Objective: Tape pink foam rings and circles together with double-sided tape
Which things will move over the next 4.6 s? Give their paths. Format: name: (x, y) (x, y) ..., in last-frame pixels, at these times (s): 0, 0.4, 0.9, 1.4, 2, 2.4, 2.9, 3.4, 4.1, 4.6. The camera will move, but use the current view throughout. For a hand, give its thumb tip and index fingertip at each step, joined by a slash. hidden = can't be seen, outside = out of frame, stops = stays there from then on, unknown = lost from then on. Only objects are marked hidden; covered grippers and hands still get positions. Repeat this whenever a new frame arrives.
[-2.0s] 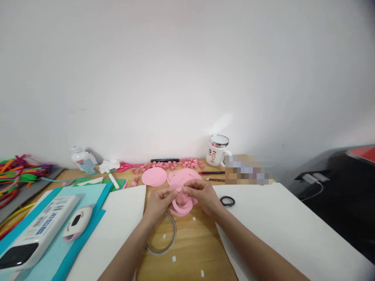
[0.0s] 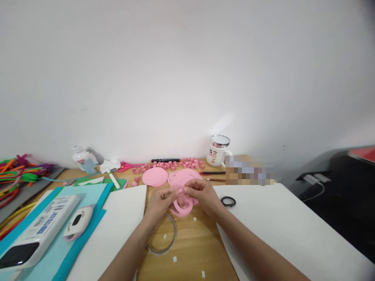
left hand: (184, 192)/(183, 204) (183, 192)/(182, 203) (181, 192)/(184, 198) (182, 195)/(183, 203) (181, 195)/(183, 193) (181, 196)/(184, 195) (181, 195)/(183, 198) (181, 195)/(185, 203) (181, 195)/(185, 204) (180, 193)/(180, 205)
right hand: (186, 190)/(186, 190) (186, 189)/(184, 186) (186, 190)/(183, 187) (184, 193)/(183, 189) (185, 195)/(182, 189) (184, 195)/(185, 191) (184, 195)/(182, 190) (182, 197)/(185, 192) stops

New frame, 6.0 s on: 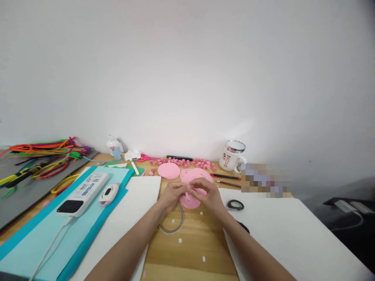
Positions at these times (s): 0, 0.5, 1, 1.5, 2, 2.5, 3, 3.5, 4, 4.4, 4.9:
right hand: (191, 192)/(191, 186) (193, 189)/(190, 187) (195, 189)/(192, 185) (196, 186)/(194, 182) stops

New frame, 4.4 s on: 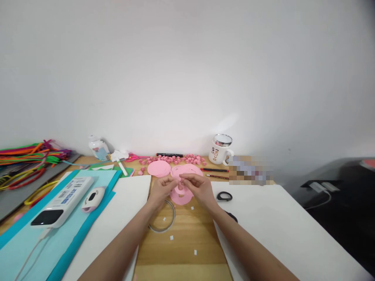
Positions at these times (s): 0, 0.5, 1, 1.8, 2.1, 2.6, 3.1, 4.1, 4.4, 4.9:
left hand: (181, 181)/(181, 186) (182, 181)/(182, 186) (181, 182)/(182, 186) (181, 183)/(180, 185) (178, 179)/(177, 181) (184, 185)/(181, 181) (185, 188)/(183, 189) (180, 181)/(178, 182) stops
right hand: (184, 181)/(181, 177) (184, 181)/(182, 180) (182, 185)/(184, 178) (179, 190)/(180, 180) (179, 186)/(180, 181) (184, 181)/(187, 174) (183, 183)/(185, 175) (179, 188)/(181, 186) (179, 187)/(183, 184) (182, 185)/(185, 182)

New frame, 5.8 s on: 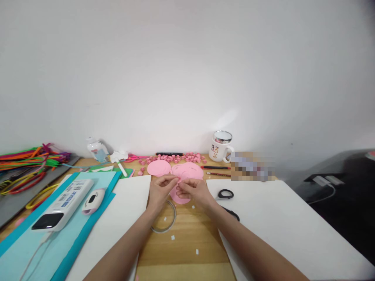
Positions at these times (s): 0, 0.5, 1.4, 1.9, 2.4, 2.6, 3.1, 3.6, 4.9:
right hand: (180, 184)/(180, 186) (180, 182)/(181, 185) (181, 182)/(181, 185) (182, 183)/(182, 185) (183, 184)/(183, 186) (183, 183)/(183, 185) (181, 185)/(181, 188) (182, 184)/(182, 186) (189, 182)/(186, 179)

